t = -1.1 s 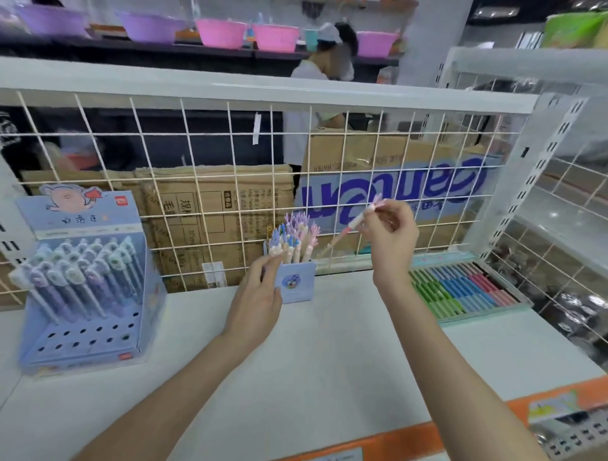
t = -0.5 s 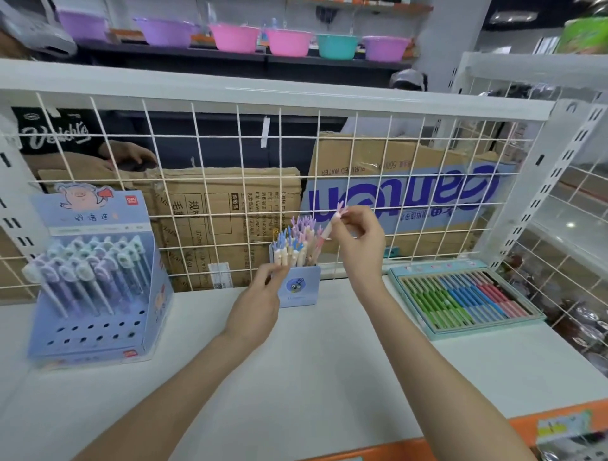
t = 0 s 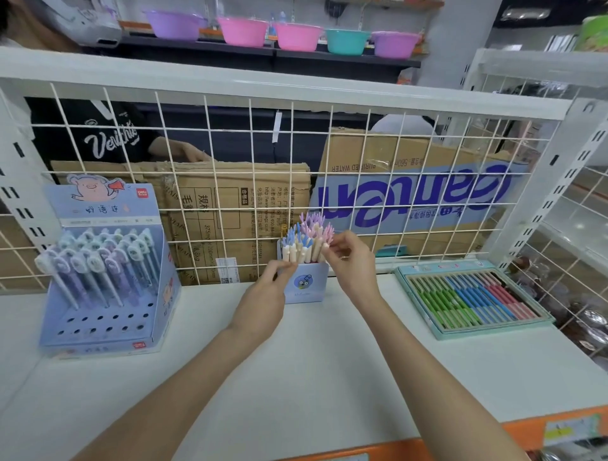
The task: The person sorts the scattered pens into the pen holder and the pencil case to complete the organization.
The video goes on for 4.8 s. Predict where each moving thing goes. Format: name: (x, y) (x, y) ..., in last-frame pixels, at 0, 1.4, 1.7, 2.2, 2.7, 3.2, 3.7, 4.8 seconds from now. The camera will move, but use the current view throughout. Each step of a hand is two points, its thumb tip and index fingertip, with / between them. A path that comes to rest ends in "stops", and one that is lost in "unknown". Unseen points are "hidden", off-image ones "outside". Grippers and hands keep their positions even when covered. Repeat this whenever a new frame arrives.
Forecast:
left hand: (273, 292)/(294, 262) outside outside outside outside outside outside outside
right hand: (325, 249)/(329, 246) outside outside outside outside outside outside outside

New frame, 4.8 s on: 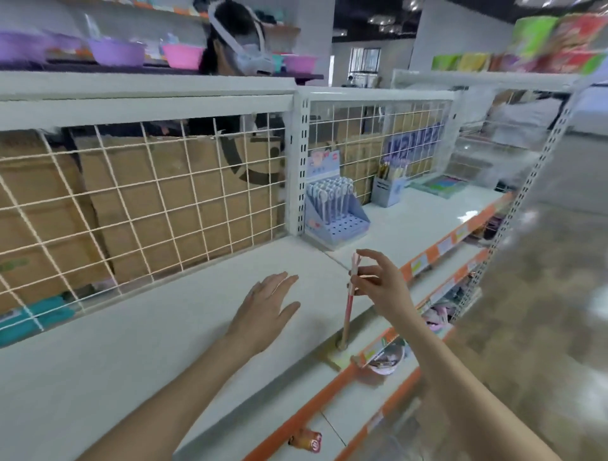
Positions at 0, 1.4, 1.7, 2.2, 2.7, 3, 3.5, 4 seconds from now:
pink and white pen: (350, 298) (442, 185) (426, 167) (410, 151) (405, 153) (405, 154) (405, 154) (401, 166)
left hand: (302, 299)/(297, 271) (411, 190)/(408, 177) (399, 188)/(395, 175) (399, 188)/(390, 181) (397, 191)/(392, 179) (398, 190)/(392, 179) (400, 186)/(396, 175) (400, 188)/(396, 172)
right hand: (355, 281)/(354, 257) (446, 174)/(448, 166) (430, 156)/(431, 152) (415, 141)/(417, 136) (411, 145)/(410, 139) (409, 147)/(409, 141) (409, 146)/(406, 141) (405, 159)/(404, 155)

